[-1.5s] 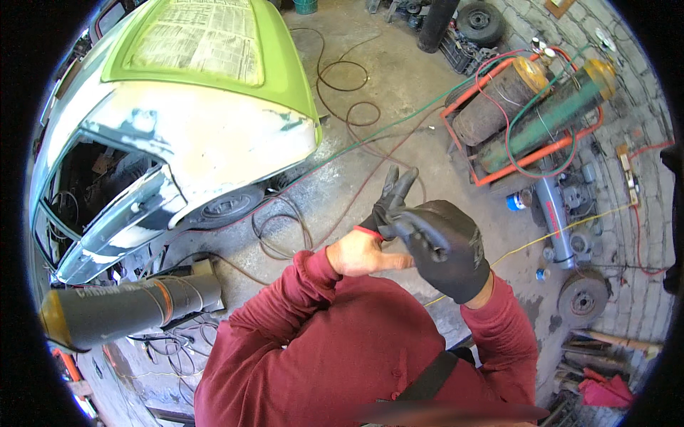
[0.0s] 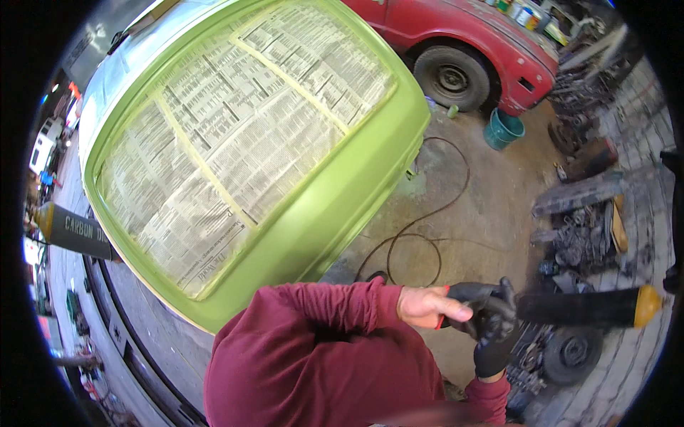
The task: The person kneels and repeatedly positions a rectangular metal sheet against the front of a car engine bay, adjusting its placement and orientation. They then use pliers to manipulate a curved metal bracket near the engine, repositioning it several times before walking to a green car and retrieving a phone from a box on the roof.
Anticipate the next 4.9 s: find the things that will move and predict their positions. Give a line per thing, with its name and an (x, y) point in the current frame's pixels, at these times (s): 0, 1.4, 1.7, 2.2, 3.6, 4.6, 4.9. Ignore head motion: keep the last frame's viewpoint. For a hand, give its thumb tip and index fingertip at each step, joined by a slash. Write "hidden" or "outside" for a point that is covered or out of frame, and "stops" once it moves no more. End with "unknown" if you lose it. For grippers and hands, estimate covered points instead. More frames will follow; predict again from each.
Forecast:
cardboard box with lid: (153, 14) hidden hidden hidden (163, 4) (145, 21) outside
left hand: (466, 323)/(500, 305) (455, 149)/(447, 154) (443, 91)/(434, 94) (423, 49)/(415, 52) outside (156, 1)/(146, 9) outside
right hand: (496, 315)/(500, 288) (534, 74)/(529, 71) (496, 45)/(490, 48) (446, 21)/(441, 23) (308, 13)/(311, 16) (313, 22)/(316, 24) (307, 23)/(308, 25)

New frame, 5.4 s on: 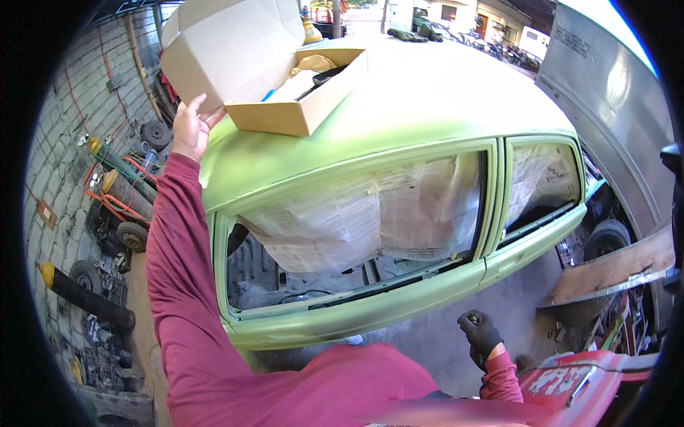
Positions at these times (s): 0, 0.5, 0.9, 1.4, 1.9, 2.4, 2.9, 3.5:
cardboard box with lid: (291, 94) (309, 94) stops
black smartphone: hidden hidden hidden (296, 93) (299, 89) (291, 82) (286, 61) (292, 64)
white sheet of paper: (292, 89) (292, 89) (300, 89) (289, 77) (284, 65) (284, 65) hidden hidden
left hand: (204, 92)/(197, 87) (283, 84)/(279, 76) (306, 95)/(296, 90) (278, 59)/(277, 52) (305, 101)/(279, 95) (285, 92)/(271, 90) (277, 80)/(272, 72) (292, 60)/(286, 52)
right hand: (461, 321)/(461, 324) (446, 319)/(447, 322) (452, 328)/(451, 330) (451, 324)/(452, 328) (447, 331)/(448, 334) (449, 341)/(447, 339) (453, 362)/(453, 364) (453, 370)/(451, 376)

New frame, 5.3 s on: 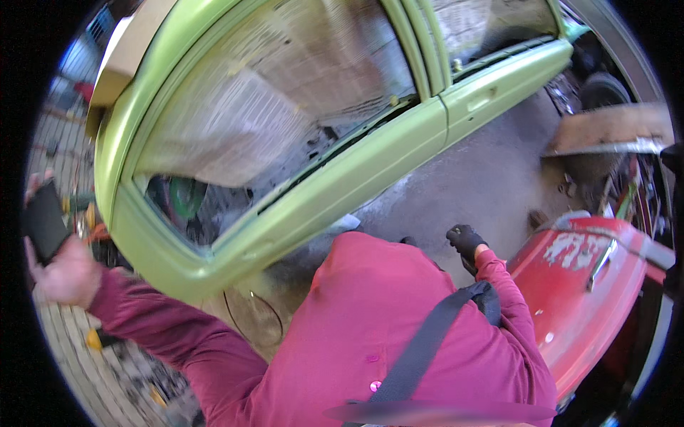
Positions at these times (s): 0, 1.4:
black smartphone: (46, 221) (284, 283)
right hand: (448, 235)/(449, 238) (468, 236)/(471, 241)

